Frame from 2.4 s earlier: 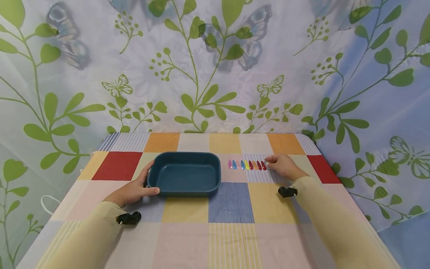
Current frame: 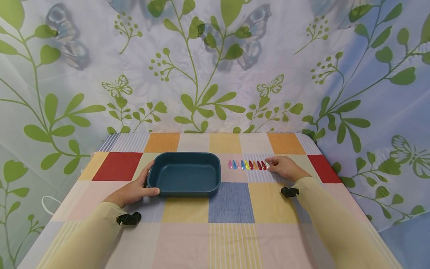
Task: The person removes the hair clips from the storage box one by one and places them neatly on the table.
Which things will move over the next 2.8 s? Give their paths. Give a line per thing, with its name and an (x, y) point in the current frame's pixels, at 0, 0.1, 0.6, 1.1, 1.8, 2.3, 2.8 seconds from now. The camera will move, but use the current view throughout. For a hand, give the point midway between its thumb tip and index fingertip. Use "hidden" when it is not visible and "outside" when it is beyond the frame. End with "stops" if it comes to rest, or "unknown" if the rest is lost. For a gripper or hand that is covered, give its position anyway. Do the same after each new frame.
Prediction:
left hand: (160, 176) (160, 176) (160, 176) (160, 176) (160, 176) (161, 174) (163, 165)

